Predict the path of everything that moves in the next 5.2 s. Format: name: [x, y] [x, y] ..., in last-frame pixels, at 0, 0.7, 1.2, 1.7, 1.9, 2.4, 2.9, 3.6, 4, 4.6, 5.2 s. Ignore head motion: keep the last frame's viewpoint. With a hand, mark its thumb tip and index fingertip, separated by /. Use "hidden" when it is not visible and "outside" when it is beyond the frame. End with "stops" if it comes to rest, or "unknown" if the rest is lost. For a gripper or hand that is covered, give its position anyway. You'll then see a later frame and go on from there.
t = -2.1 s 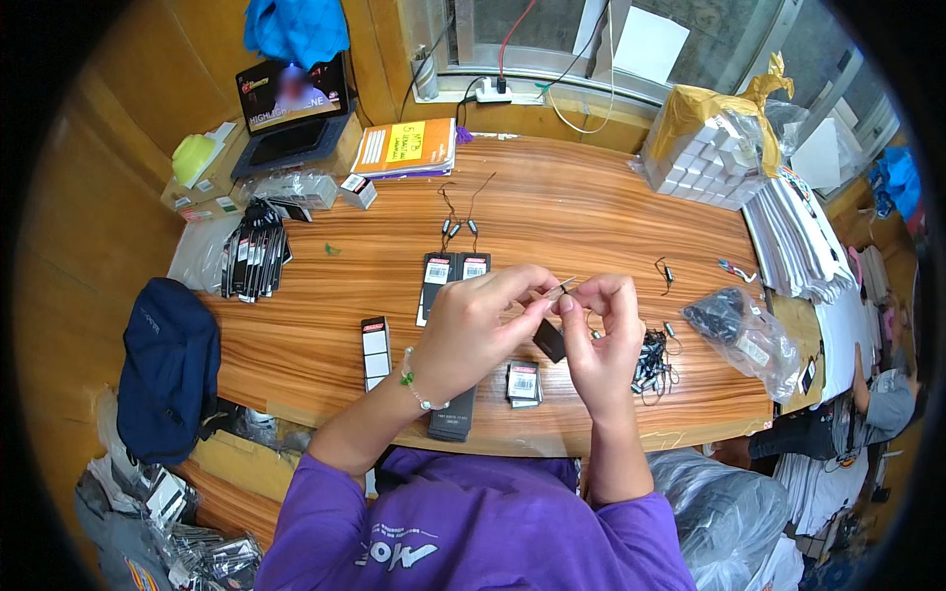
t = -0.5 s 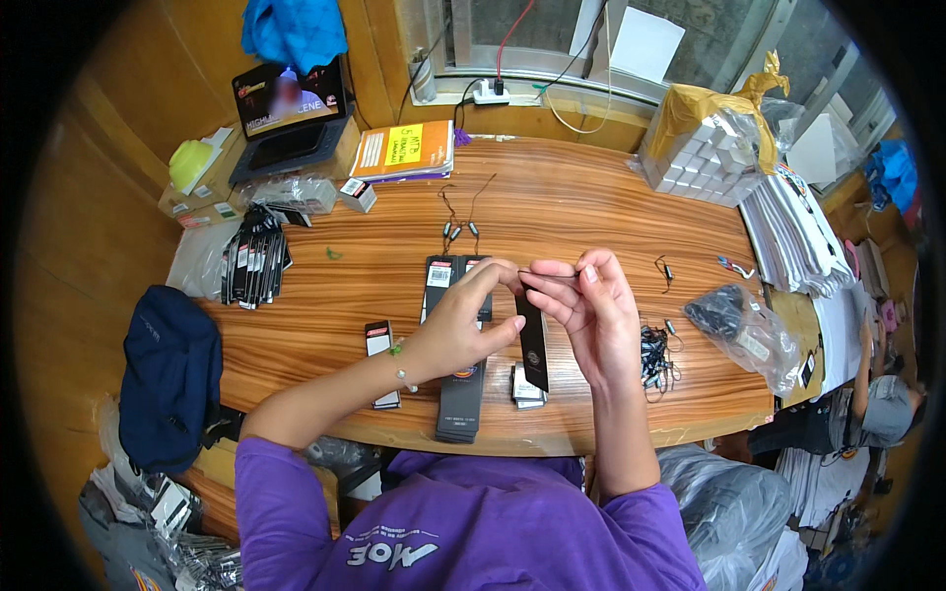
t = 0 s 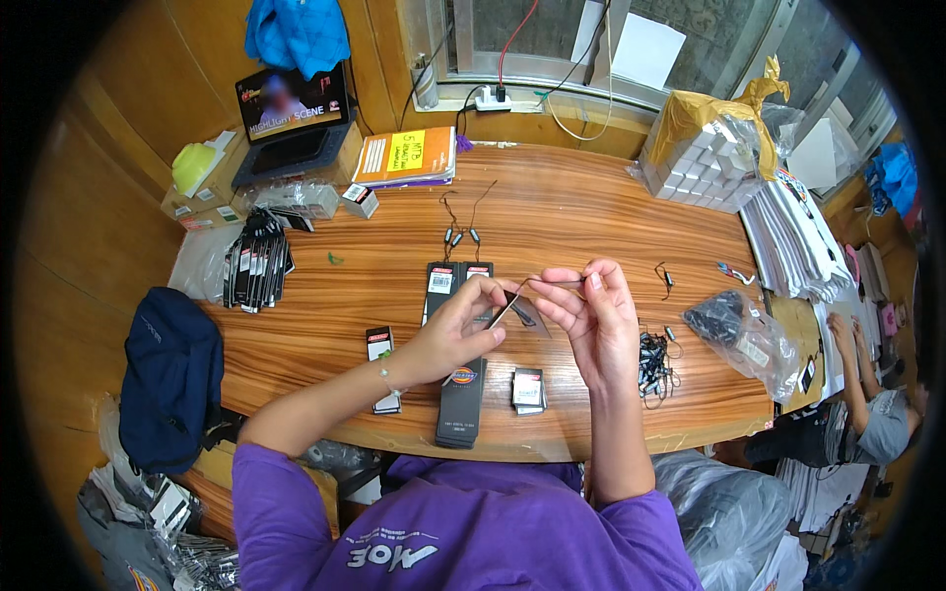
black hang tag set with string: [520, 313] [523, 342] [540, 347] [534, 344] [532, 353] [514, 381] [511, 396] [492, 303] [436, 292] [475, 289] [476, 300]
left hand: [503, 336]/[506, 302] [524, 361]/[512, 345] [506, 331]/[503, 312] [509, 330]/[507, 310] [516, 332]/[513, 315] [519, 366]/[524, 348] [518, 375]/[524, 360] [506, 294]/[514, 232] [460, 238]/[479, 218] [479, 265]/[479, 252] [461, 272]/[458, 249]
right hand: [597, 272]/[589, 269] [628, 282]/[616, 276] [554, 326]/[556, 304] [546, 328]/[557, 305] [543, 332]/[558, 314] [539, 371]/[556, 356] [533, 376]/[546, 357] [541, 231]/[529, 232] [521, 176]/[503, 195] [514, 132]/[504, 150] [479, 170]/[476, 185]

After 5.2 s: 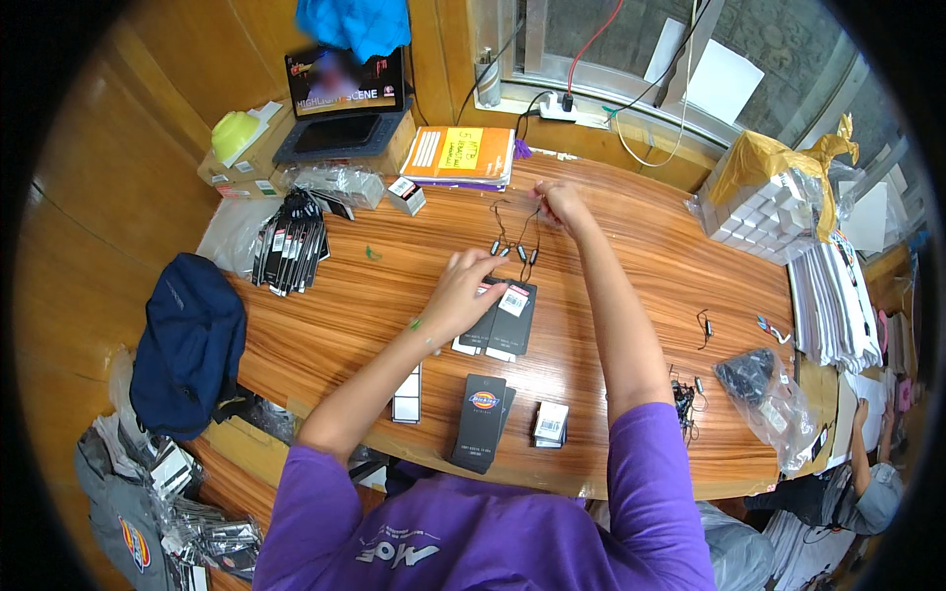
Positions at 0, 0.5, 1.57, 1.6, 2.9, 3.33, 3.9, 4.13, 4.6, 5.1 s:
black Dickies hang tag: [480, 418] [480, 418] [480, 418] [480, 418] [480, 418] [479, 424] [510, 409] stops
small barcode label: [550, 421] [550, 421] [550, 421] [550, 421] [539, 407] [515, 424] [501, 400] [505, 403] stops
left hand: [503, 289]/[503, 265] [417, 362]/[413, 320] [408, 372]/[404, 331] [407, 372]/[402, 331] [465, 402]/[464, 362] [463, 401]/[460, 395] [488, 402]/[489, 376] [491, 403]/[492, 379] stops
right hand: [535, 181]/[529, 195] [561, 254]/[573, 209] [577, 334]/[580, 323] [572, 356]/[577, 338] [545, 408]/[543, 392] [522, 418]/[516, 400] [624, 373]/[629, 369] [630, 395]/[632, 392] [627, 401]/[629, 399] [660, 391]/[659, 381]

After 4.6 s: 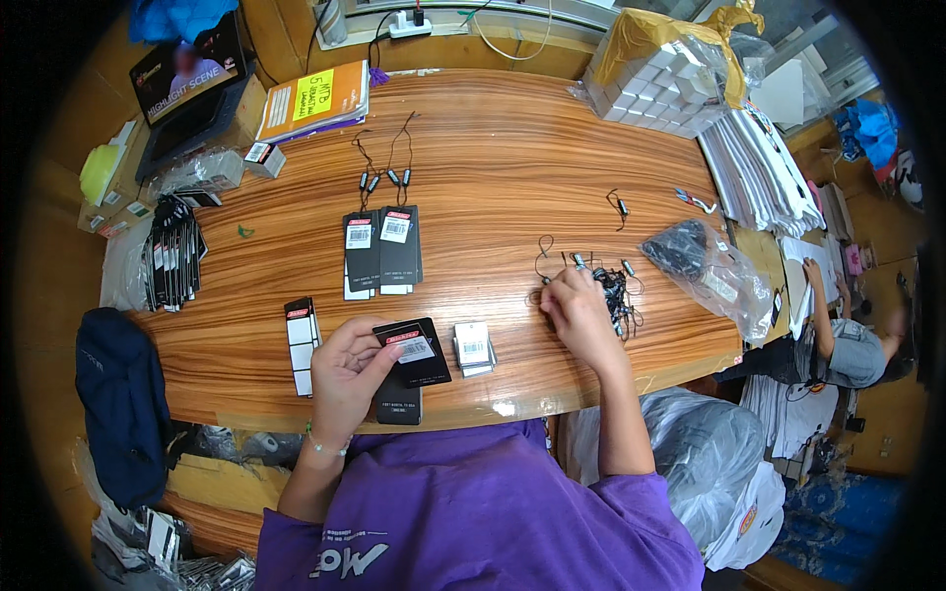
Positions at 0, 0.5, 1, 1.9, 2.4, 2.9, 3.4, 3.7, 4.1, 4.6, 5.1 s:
black Dickies hang tag: [414, 353] [418, 352] [436, 321] [456, 309] [465, 301] [464, 300] [470, 299] [425, 254] [470, 316] [485, 280] [467, 307]
small barcode label: [409, 346] [414, 345] [431, 317] [450, 304] hidden hidden hidden hidden [462, 321] hidden hidden
black string with plastic seal: hidden [574, 287] [524, 284] [473, 281] [473, 281] [474, 284] [478, 325] [485, 307] [480, 325] [509, 269] [456, 296]
narrow black and white tag: [303, 346] [303, 346] [303, 346] [303, 346] [303, 346] [303, 346] [303, 346] [303, 346] [303, 346] [303, 346] [337, 285]
left hand: [396, 350]/[389, 324] [400, 348]/[393, 324] [421, 324]/[414, 297] [449, 319]/[445, 306] [456, 321]/[449, 311] [449, 317]/[448, 306] [459, 331]/[467, 310] [461, 324]/[481, 309] [438, 336]/[413, 255] [306, 346]/[288, 300] [329, 295]/[310, 270]
right hand: [554, 303]/[555, 300] [586, 283]/[581, 272] [535, 270]/[541, 272] [467, 313]/[472, 313] [473, 310]/[479, 311] [472, 313]/[476, 312] [487, 315]/[486, 276] [496, 298]/[489, 285] [593, 238]/[588, 227] [556, 256]/[565, 230] [465, 283]/[473, 259]

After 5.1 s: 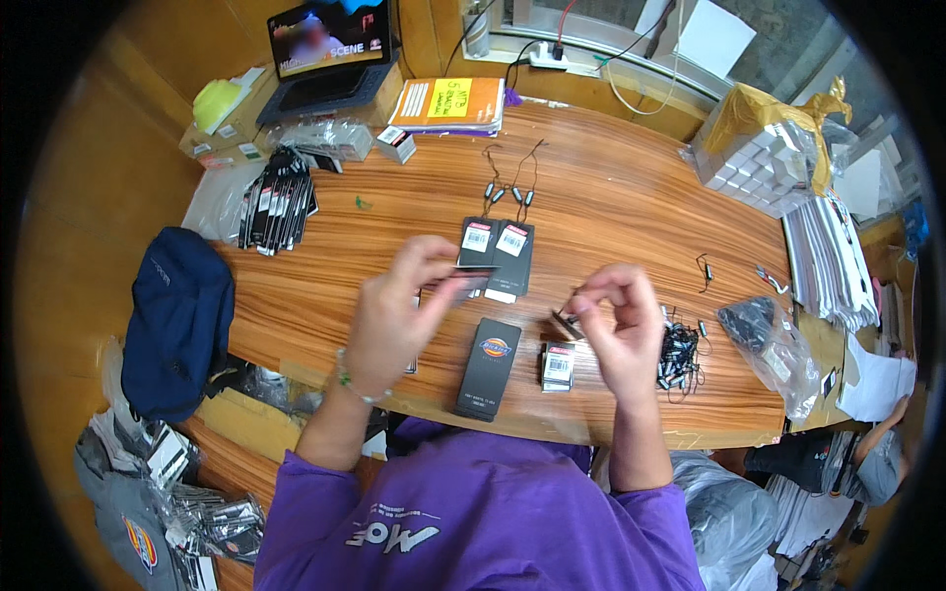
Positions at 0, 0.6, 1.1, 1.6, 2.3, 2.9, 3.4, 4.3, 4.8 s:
black Dickies hang tag: [568, 325] [558, 326] [550, 327] [549, 336] [556, 315] [561, 315] [565, 320] [569, 296] [565, 294]
black string with plastic seal: [569, 310] [573, 293] [562, 316] [563, 329] [563, 305] [568, 302] [575, 304] [579, 303] [562, 284]
narrow black and white tag: [466, 273] [549, 294] [557, 295] [564, 296] [557, 289] [563, 290] [565, 288] stops
left hand: [452, 281]/[443, 253] [548, 301]/[556, 286] [547, 307]/[562, 293] [537, 308]/[555, 296] [548, 302]/[553, 283] [553, 302]/[560, 285] [563, 308]/[570, 291] [536, 297]/[541, 292] [556, 295]/[552, 280]
right hand: [579, 301]/[591, 282] [576, 302]/[590, 271] [568, 305]/[584, 272] [566, 309]/[573, 270] [571, 301]/[574, 297] [579, 297]/[585, 293] [580, 296]/[585, 286] [681, 270]/[672, 264] [631, 288]/[631, 275]

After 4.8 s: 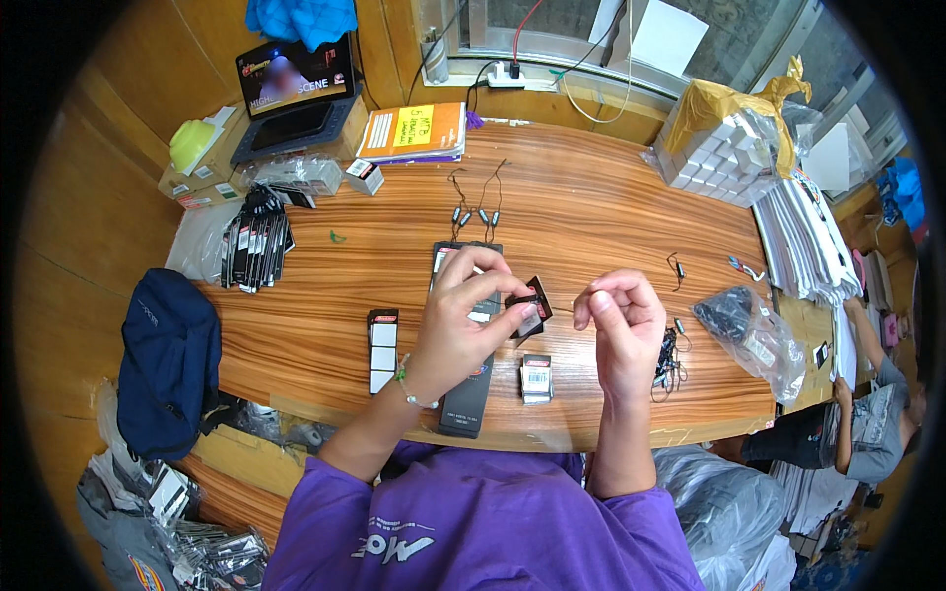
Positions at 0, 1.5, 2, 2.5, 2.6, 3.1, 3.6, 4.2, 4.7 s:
black Dickies hang tag: [529, 309] [528, 360] [500, 302] [438, 276] stops
small barcode label: [528, 313] hidden [504, 287] [439, 251] [444, 252] stops
black string with plastic seal: [526, 300] [548, 314] [582, 237] [459, 215] stops
narrow black and white tag: [534, 300] hidden [484, 350] [432, 313] stops
black Dickies hang tag: [466, 394] [466, 394] [466, 394] [466, 394] [466, 394] [466, 394] [466, 394] [466, 394] [459, 369]
small barcode label: [535, 377] [535, 377] [535, 377] [535, 377] [535, 377] [535, 377] [535, 377] [537, 370] [547, 361]
left hand: [524, 310]/[518, 296] [541, 303]/[544, 287] [509, 292]/[512, 243] [441, 256]/[436, 234] [447, 257]/[443, 232] [434, 266]/[422, 229] [386, 341]/[381, 315] [462, 372]/[461, 335] [443, 346]/[443, 327]
right hand: [594, 296]/[593, 284] [531, 323]/[529, 317] [569, 225]/[556, 246] [491, 124]/[482, 148] [485, 125]/[478, 148] [465, 163]/[465, 169] [491, 147]/[494, 137] [541, 380]/[544, 349] [549, 354]/[548, 345]

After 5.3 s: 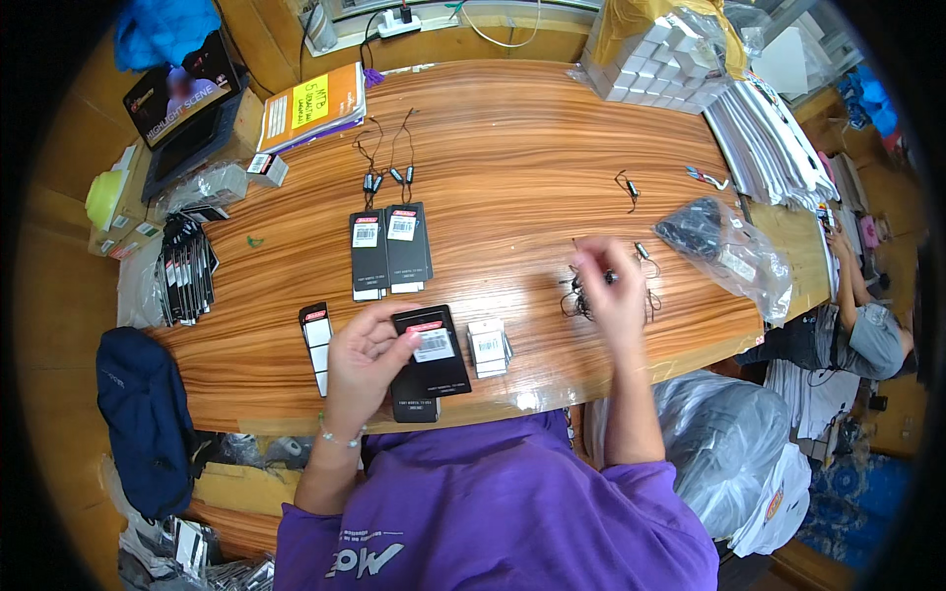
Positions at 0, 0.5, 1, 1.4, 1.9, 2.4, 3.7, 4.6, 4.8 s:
black Dickies hang tag: [433, 352] [450, 359] [515, 372] [530, 383] [508, 358] [464, 289] [482, 275] [462, 278] [469, 303]
small barcode label: [430, 341] [447, 349] [513, 370] [532, 380] [508, 356] [454, 291] hidden hidden [460, 306]
black string with plastic seal: hidden [631, 234] [627, 257] [546, 308] [554, 282] [496, 330] [496, 310] [482, 291] [491, 282]
left hand: [416, 338]/[413, 306] [432, 345]/[436, 317] [508, 359]/[517, 351] [531, 367]/[539, 355] [507, 344]/[515, 329] [457, 289]/[457, 275] [478, 301]/[473, 290] [463, 303]/[473, 272] [398, 292]/[373, 222]
right hand: [575, 258]/[577, 250] [631, 238]/[638, 241] [634, 260]/[638, 223] [559, 285]/[562, 270] [657, 199]/[661, 178] [511, 280]/[519, 278] [492, 277]/[498, 281] [618, 201]/[608, 198] [566, 216]/[561, 197]

